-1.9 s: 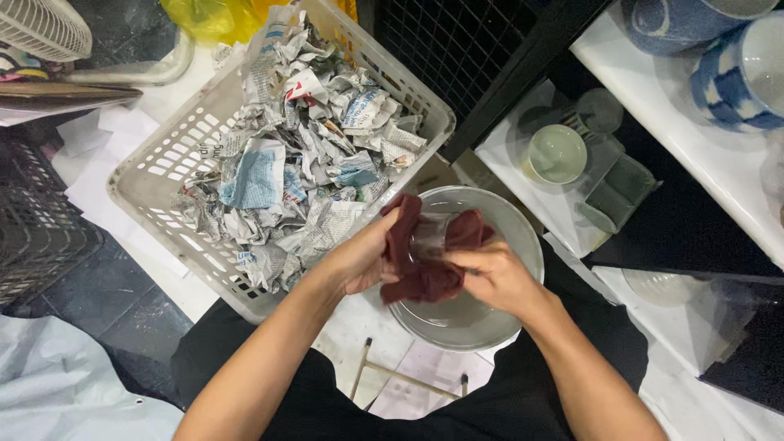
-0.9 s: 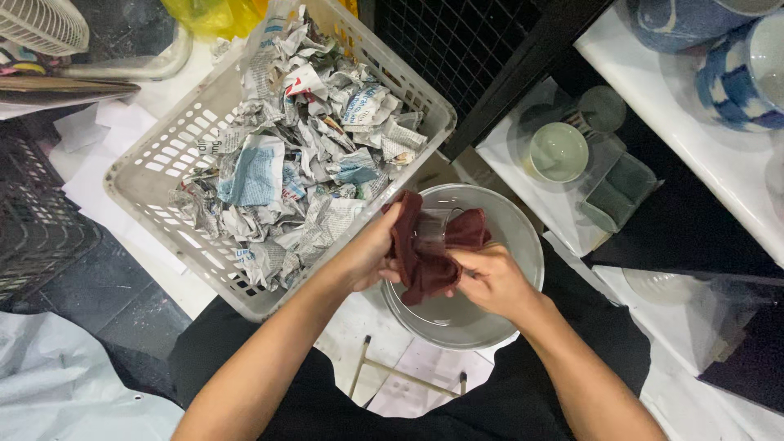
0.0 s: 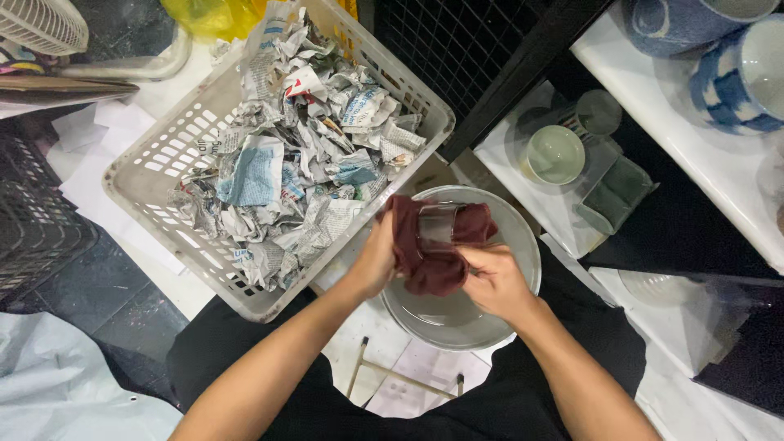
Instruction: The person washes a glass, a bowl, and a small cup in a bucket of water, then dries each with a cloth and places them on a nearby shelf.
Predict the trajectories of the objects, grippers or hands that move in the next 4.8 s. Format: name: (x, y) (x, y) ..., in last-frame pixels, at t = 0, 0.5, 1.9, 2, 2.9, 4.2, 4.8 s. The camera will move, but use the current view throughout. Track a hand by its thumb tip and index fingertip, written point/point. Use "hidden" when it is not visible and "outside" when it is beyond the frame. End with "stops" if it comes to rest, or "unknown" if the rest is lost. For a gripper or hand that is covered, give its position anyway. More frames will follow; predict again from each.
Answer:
clear drinking glass: (437, 227) (443, 218) (434, 258) (436, 267) (422, 266) (444, 267) (436, 240)
maroon cloth: (434, 249) (432, 231) (434, 263) (436, 276) (427, 278) (457, 235) (432, 234)
left hand: (398, 203)/(425, 202) (410, 229)/(412, 197) (425, 302)/(451, 220) (430, 312)/(462, 231) (416, 303)/(437, 245) (438, 288)/(445, 231) (414, 219)/(426, 203)
right hand: (446, 269)/(435, 254) (443, 260)/(431, 251) (450, 302)/(434, 271) (444, 313)/(424, 282) (444, 311)/(426, 305) (459, 263)/(470, 232) (447, 240)/(462, 220)

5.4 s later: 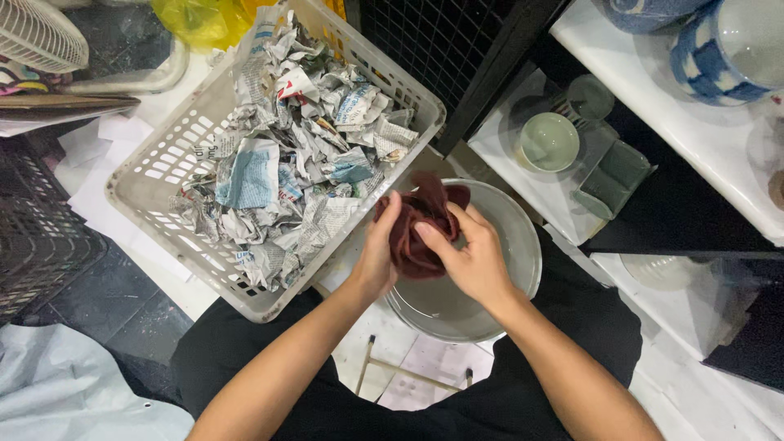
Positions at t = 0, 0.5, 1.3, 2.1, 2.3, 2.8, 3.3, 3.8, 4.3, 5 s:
clear drinking glass: (419, 236) (421, 229) (422, 229) (424, 202) (409, 211) (413, 188) (412, 207) (423, 220) (444, 242) (509, 262)
maroon cloth: (423, 227) (438, 216) (432, 219) (476, 205) (466, 188) (457, 201) (458, 188) (457, 207) (477, 224) (522, 319)
left hand: (389, 193)/(418, 192) (420, 230)/(433, 204) (417, 213)/(411, 213) (435, 233)/(417, 169) (430, 241)/(421, 178) (403, 213)/(410, 180) (419, 242)/(417, 182) (414, 232)/(429, 213) (434, 259)/(436, 216) (495, 289)/(492, 254)
right hand: (420, 235)/(429, 201) (405, 267)/(443, 204) (445, 212)/(431, 195) (465, 209)/(480, 177) (444, 237)/(454, 202) (484, 207)/(465, 178) (433, 243)/(434, 209) (470, 221)/(468, 198) (468, 212)/(469, 204) (517, 340)/(514, 320)

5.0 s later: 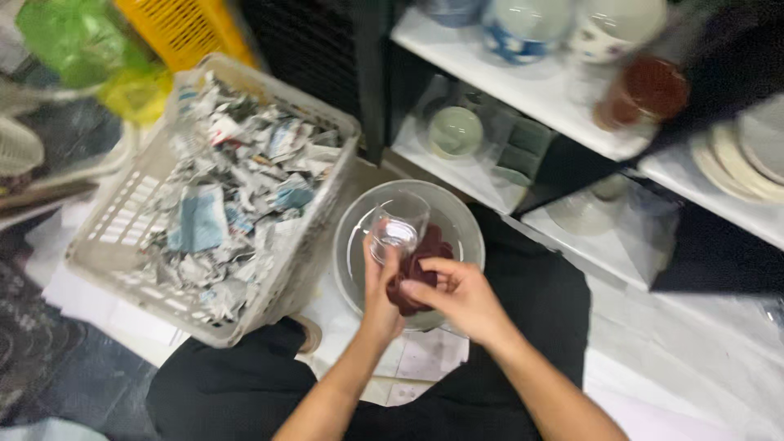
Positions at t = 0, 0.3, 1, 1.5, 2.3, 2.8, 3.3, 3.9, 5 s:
clear drinking glass: (398, 225) (530, 280) outside outside outside hidden hidden hidden hidden
maroon cloth: (418, 269) (487, 337) (666, 402) (613, 393) (598, 386) (615, 355) (404, 243) (343, 225) (324, 221)
left hand: (386, 247)/(388, 223) (504, 297)/(514, 269) (775, 375)/(771, 379) (718, 383)/(708, 387) (698, 375)/(687, 373) (688, 341)/(702, 336) (371, 255)/(374, 234) (318, 246)/(280, 217) (399, 284)/(400, 259)
right hand: (414, 286)/(415, 273) (526, 331)/(569, 299) outside outside outside (751, 425)/(732, 348) (442, 237)/(437, 226) (358, 232)/(349, 194) (449, 176)/(452, 169)

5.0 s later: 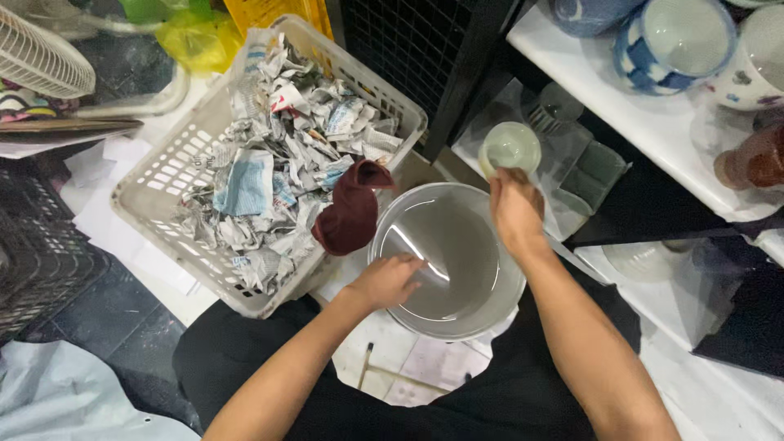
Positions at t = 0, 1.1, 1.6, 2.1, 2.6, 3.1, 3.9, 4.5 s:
small pale ceramic bowl: (510, 151) (428, 255) (434, 280) (436, 276) (448, 270) (437, 284) (433, 279) (431, 271)
left hand: (417, 286)/(422, 260) (435, 274)/(419, 239) (419, 276)/(425, 255) (424, 283)/(420, 261) (457, 286)/(459, 271) (444, 260)/(428, 267) (431, 249)/(424, 262) (423, 253)/(415, 266)
right hand: (492, 183)/(496, 177) (440, 290)/(429, 274) (442, 273)/(454, 253) (439, 279)/(447, 260) (461, 263)/(454, 266) (446, 259)/(438, 273) (435, 262)/(429, 260) (426, 275)/(424, 266)

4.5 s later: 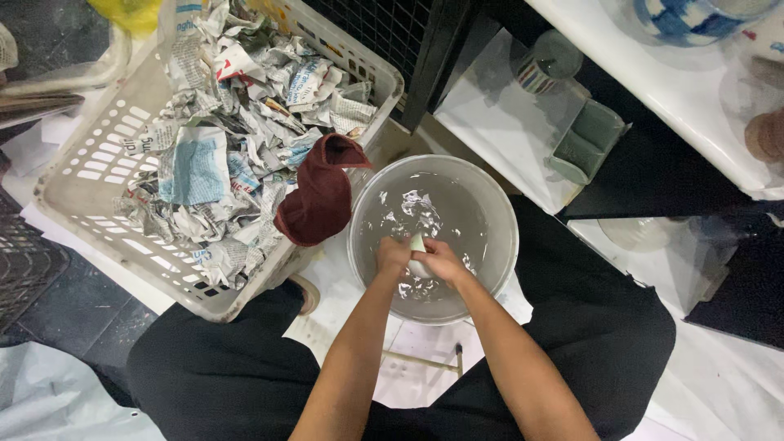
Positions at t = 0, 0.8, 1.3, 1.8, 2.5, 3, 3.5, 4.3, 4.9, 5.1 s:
small pale ceramic bowl: (418, 254) (416, 236) (417, 239) (420, 248) (422, 249) (425, 259) (432, 255) (422, 257) (425, 241) (427, 238)
left hand: (408, 235)/(401, 248) (404, 245)/(398, 245) (405, 248)/(399, 241) (421, 216)/(422, 219) (407, 226)/(418, 238) (428, 243)/(427, 243) (440, 274)/(436, 246) (432, 284)/(420, 259) (412, 225)/(416, 220) (413, 210)/(425, 222)
right hand: (412, 259)/(409, 249) (409, 271)/(414, 245) (420, 269)/(420, 268) (427, 228)/(421, 232) (421, 235)/(417, 235) (427, 237)/(420, 242) (430, 236)/(437, 249) (414, 253)/(412, 252) (442, 220)/(426, 225) (446, 218)/(425, 220)

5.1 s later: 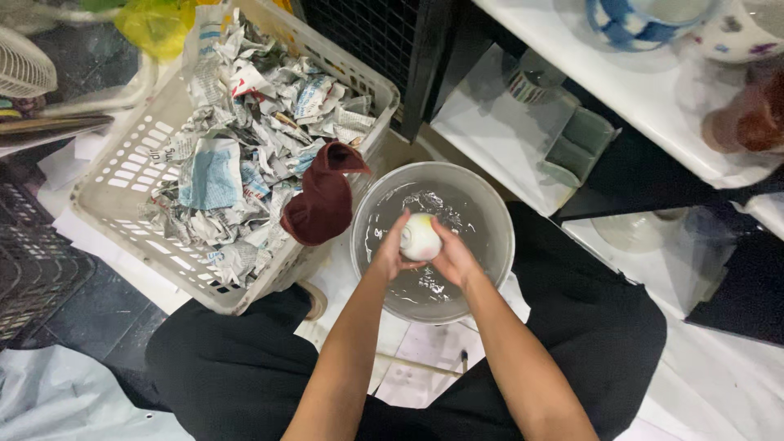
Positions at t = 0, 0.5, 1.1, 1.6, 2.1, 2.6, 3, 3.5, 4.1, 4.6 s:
small pale ceramic bowl: (420, 238) (421, 241) (419, 234) (419, 239) (432, 223) (436, 237) (410, 233) (403, 223) (414, 235) (393, 237)
left hand: (406, 210)/(419, 224) (410, 214)/(407, 226) (411, 243)/(403, 249) (409, 245)/(406, 227) (405, 235)/(426, 202) (418, 266)/(417, 218) (400, 244)/(402, 243) (391, 223)/(402, 227) (385, 209)/(417, 223) (373, 203)/(411, 220)
right hand: (436, 217)/(417, 220) (425, 238)/(422, 233) (423, 267)/(423, 253) (431, 258)/(423, 247) (447, 237)/(443, 204) (456, 238)/(445, 201) (416, 277)/(411, 243) (408, 226)/(402, 221) (421, 196)/(408, 213) (394, 241)/(389, 230)

